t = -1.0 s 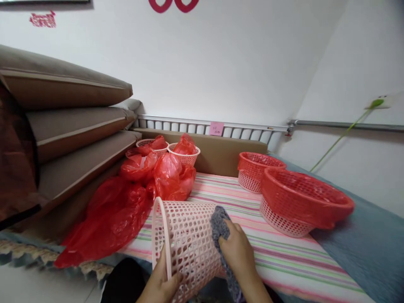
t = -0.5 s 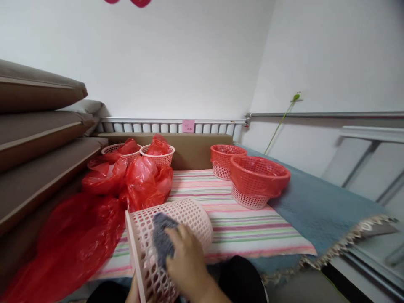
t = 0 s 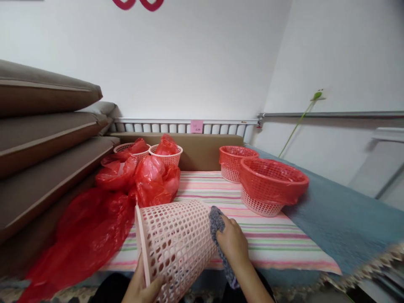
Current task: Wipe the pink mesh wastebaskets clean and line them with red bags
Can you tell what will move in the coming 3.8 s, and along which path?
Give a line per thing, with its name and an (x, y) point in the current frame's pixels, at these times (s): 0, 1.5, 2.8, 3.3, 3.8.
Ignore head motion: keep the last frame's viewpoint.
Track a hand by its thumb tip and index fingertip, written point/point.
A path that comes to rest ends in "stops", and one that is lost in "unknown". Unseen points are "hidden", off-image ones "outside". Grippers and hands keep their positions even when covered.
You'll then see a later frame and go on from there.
pink mesh wastebasket: (175, 244) hidden (175, 252) (178, 250) (181, 248)
gray cleaning cloth: (218, 229) (213, 220) (212, 222) (139, 242) (218, 227)
right hand: (224, 231)/(221, 216) (220, 224)/(216, 209) (217, 220)/(214, 207) (144, 266)/(135, 244) (223, 226)/(220, 212)

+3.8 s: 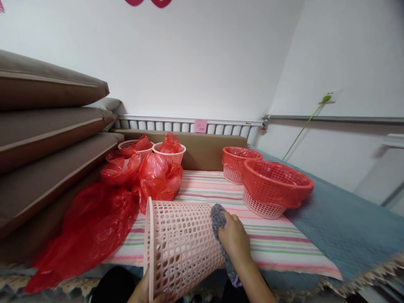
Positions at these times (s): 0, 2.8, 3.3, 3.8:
gray cleaning cloth: (220, 226) (203, 219) (172, 229) (217, 221)
right hand: (225, 225)/(222, 211) (210, 230)/(203, 213) (187, 242)/(177, 223) (225, 229)/(220, 214)

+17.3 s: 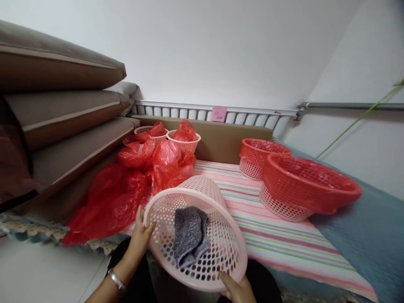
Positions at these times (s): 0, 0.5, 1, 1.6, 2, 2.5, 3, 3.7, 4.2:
pink mesh wastebasket: (197, 229) (177, 218) (183, 212) (177, 215) (175, 212) (176, 212) (184, 213) (195, 210) (189, 205)
gray cleaning cloth: (190, 235) (191, 234) (193, 233) (170, 223) (183, 230) (166, 221) (180, 226) (209, 236) (185, 207)
right hand: (221, 262)/(223, 251) (197, 258)/(209, 239) (189, 249)/(197, 237) (199, 244)/(209, 223) (183, 248)/(186, 242) (196, 243)/(207, 219) (195, 245)/(204, 241) (217, 232)/(220, 207) (208, 220)/(211, 197)

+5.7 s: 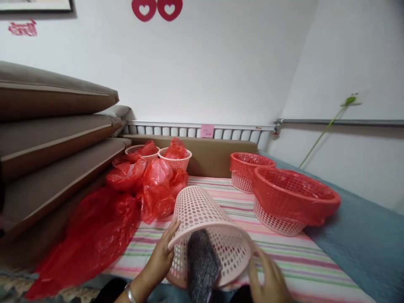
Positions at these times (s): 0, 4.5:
pink mesh wastebasket: (205, 236) (198, 221)
gray cleaning cloth: (202, 263) (182, 253)
left hand: (172, 244)/(180, 221) (180, 242)/(181, 239)
right hand: (243, 258)/(242, 242) (183, 233)/(182, 218)

